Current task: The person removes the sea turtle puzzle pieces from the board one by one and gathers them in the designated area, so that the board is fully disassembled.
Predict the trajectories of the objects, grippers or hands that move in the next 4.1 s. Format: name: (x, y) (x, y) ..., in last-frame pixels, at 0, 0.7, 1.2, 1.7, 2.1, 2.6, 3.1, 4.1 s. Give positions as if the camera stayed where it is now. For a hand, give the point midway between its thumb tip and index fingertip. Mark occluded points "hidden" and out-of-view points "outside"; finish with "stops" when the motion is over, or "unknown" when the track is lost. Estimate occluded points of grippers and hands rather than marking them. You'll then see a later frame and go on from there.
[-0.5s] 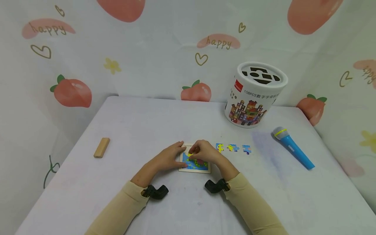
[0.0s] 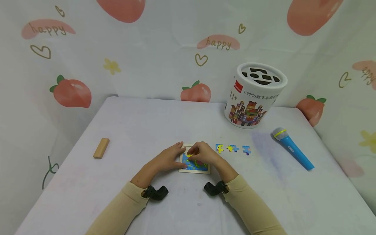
blue and yellow puzzle piece: (186, 158) (186, 158) (186, 158) (186, 157) (186, 157) (187, 157) (188, 156) (199, 158)
right hand: (186, 158) (186, 157) (186, 157) (186, 156) (186, 156) (186, 155) (188, 155) (200, 157)

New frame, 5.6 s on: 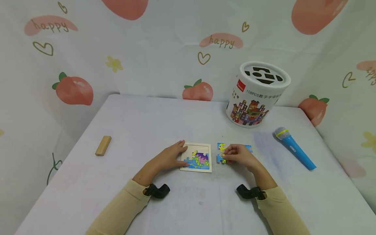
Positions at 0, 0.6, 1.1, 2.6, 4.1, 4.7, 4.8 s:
right hand: (223, 157) (223, 157) (224, 158) (223, 161) (223, 161) (214, 155) (209, 153)

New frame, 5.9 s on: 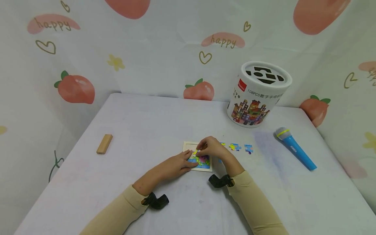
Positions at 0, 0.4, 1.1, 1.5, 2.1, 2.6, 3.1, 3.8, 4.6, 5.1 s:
yellow, green and purple puzzle piece: (196, 156) (196, 156) (196, 155) (196, 154) (207, 154) (220, 155) (229, 156) (236, 159) stops
right hand: (195, 154) (195, 153) (195, 150) (195, 150) (207, 149) (219, 152) (230, 152) (237, 155) stops

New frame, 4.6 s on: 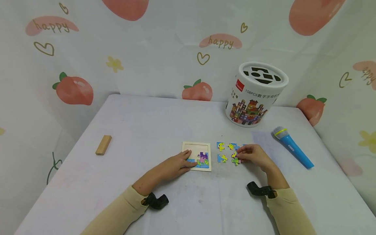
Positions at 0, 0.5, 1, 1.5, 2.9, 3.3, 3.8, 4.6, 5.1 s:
right hand: (236, 155) (236, 155) (235, 155) (235, 155) (234, 151) (221, 146) (205, 148) (203, 156) (203, 156)

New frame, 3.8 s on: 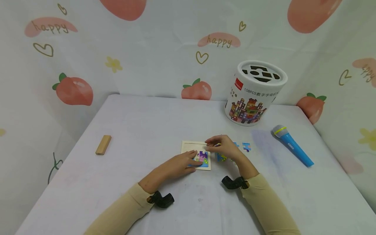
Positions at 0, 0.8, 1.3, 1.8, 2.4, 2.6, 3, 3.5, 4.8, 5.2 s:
purple and blue puzzle piece: (203, 154) (203, 154) (203, 154) (203, 154) (204, 154) (204, 154) (204, 153) (211, 153) (244, 154) (248, 156)
right hand: (204, 147) (202, 155) (203, 155) (203, 154) (204, 154) (204, 154) (204, 153) (211, 152) (245, 152) (249, 153)

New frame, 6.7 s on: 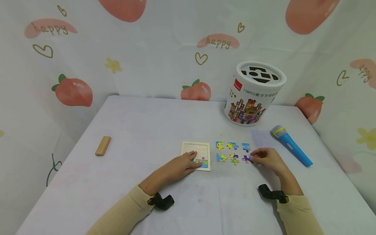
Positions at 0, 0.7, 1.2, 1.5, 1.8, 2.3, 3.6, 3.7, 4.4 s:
right hand: (250, 158) (249, 160) (248, 157) (236, 154) (225, 152) (203, 154) (185, 159) (185, 158) (190, 158)

